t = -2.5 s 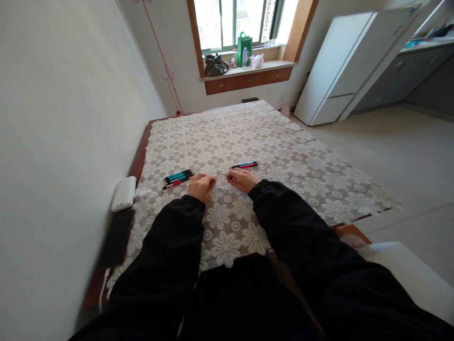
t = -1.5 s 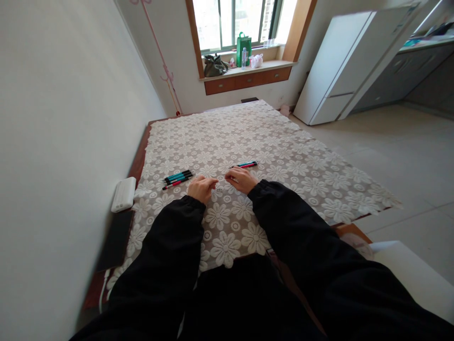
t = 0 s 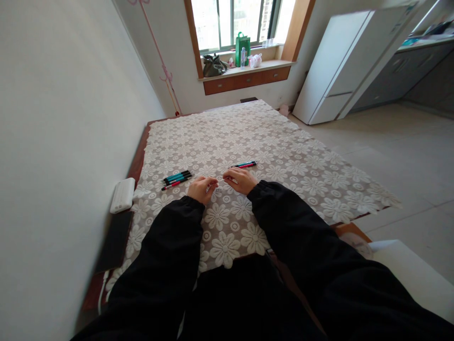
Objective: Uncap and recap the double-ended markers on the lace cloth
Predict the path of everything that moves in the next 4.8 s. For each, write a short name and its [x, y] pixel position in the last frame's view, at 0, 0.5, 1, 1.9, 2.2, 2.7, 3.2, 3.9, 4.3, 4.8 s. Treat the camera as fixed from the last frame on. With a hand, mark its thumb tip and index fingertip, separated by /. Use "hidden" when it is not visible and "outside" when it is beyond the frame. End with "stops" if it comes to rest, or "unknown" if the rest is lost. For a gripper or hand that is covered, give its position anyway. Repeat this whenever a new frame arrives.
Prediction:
right hand: [225, 180]/[223, 180] [225, 180]/[223, 180] [224, 180]/[223, 179] [230, 177]/[226, 173] [236, 172]/[232, 171] [234, 175]/[232, 175] stops

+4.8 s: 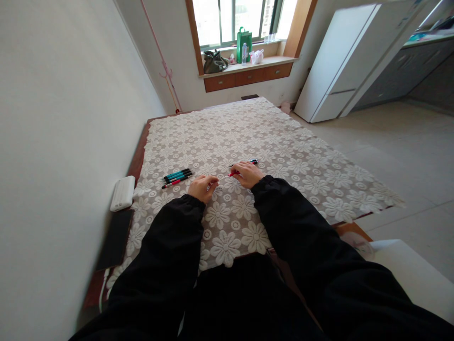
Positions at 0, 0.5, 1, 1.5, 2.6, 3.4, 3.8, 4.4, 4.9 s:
red pen barrel: [233, 173] [233, 174] [233, 174] [233, 175] [234, 174] [233, 175] [232, 175] [228, 179] [224, 182]
right hand: [234, 175]/[232, 175] [234, 175]/[232, 175] [234, 175]/[232, 175] [234, 176]/[231, 175] [235, 176]/[233, 175] [234, 177]/[232, 175] [233, 176]/[231, 176] [229, 180]/[226, 179] [224, 184]/[222, 184]

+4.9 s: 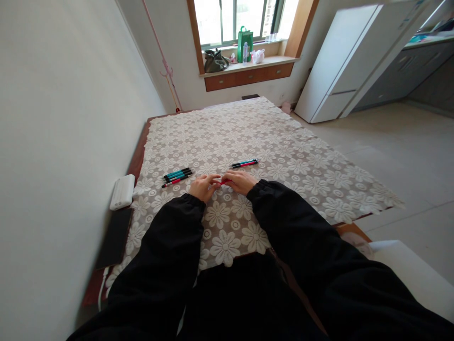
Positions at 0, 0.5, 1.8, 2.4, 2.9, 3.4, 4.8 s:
red pen barrel: [224, 182] [227, 171] [224, 178] [222, 183] stops
left hand: [219, 184]/[220, 177] [202, 172]/[200, 162] [221, 185]/[222, 182] stops
right hand: [224, 183]/[222, 183] [225, 173]/[226, 172] [228, 169]/[233, 170] [222, 177]/[226, 180] stops

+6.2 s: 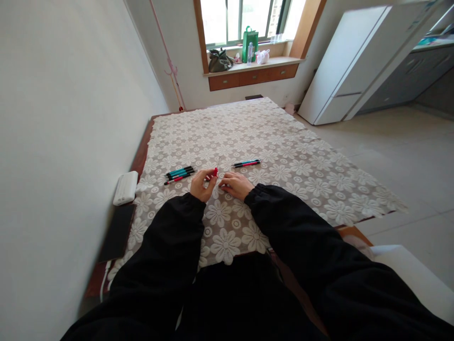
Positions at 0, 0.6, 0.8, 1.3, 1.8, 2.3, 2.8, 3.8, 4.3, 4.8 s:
red pen barrel: [214, 173] [218, 178] [219, 178] [219, 178] [220, 177] [220, 180] [208, 172] [212, 174] [215, 176] [216, 177]
black pen grip section: hidden hidden hidden hidden hidden hidden [215, 180] [230, 168] [237, 161] [234, 163]
thin white pen refill: hidden [230, 169] [230, 170] [230, 171] [229, 171] [227, 175] [210, 161] [220, 170] [225, 170] [225, 170]
left hand: [215, 178]/[216, 172] [219, 183]/[221, 177] [219, 183]/[222, 178] [219, 183]/[222, 178] [219, 183]/[222, 178] [220, 185]/[222, 179] [209, 175]/[211, 171] [211, 179]/[215, 174] [214, 182]/[218, 177] [214, 181]/[219, 177]
right hand: [222, 189]/[220, 188] [238, 160]/[238, 159] [237, 161]/[238, 160] [236, 162]/[237, 162] [233, 165]/[234, 163] [227, 172]/[228, 170] [221, 186]/[216, 181] [231, 167]/[234, 164] [240, 159]/[242, 157] [238, 162]/[240, 159]

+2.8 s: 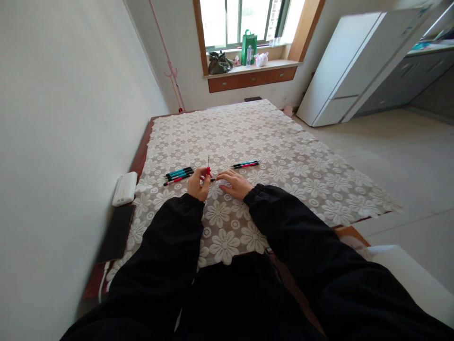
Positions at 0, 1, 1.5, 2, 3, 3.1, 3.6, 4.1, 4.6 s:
red pen barrel: [207, 172] [211, 175] [214, 176] [214, 177] stops
black pen grip section: [214, 180] [228, 168] [235, 162] [232, 163] [225, 173] [225, 172] [225, 174] stops
thin white pen refill: [209, 161] [218, 170] [223, 171] [224, 171] hidden hidden hidden hidden hidden
left hand: [208, 176]/[209, 171] [210, 180]/[214, 174] [213, 182]/[217, 177] [213, 182]/[217, 178] [214, 182]/[219, 178] [214, 182]/[219, 177] [214, 179]/[219, 176] stops
right hand: [220, 186]/[214, 181] [230, 167]/[232, 165] [239, 160]/[241, 157] [236, 162]/[238, 159] [227, 172]/[228, 169] [227, 173]/[228, 169] [227, 172]/[234, 175] [227, 174]/[232, 179] [229, 174]/[230, 177]

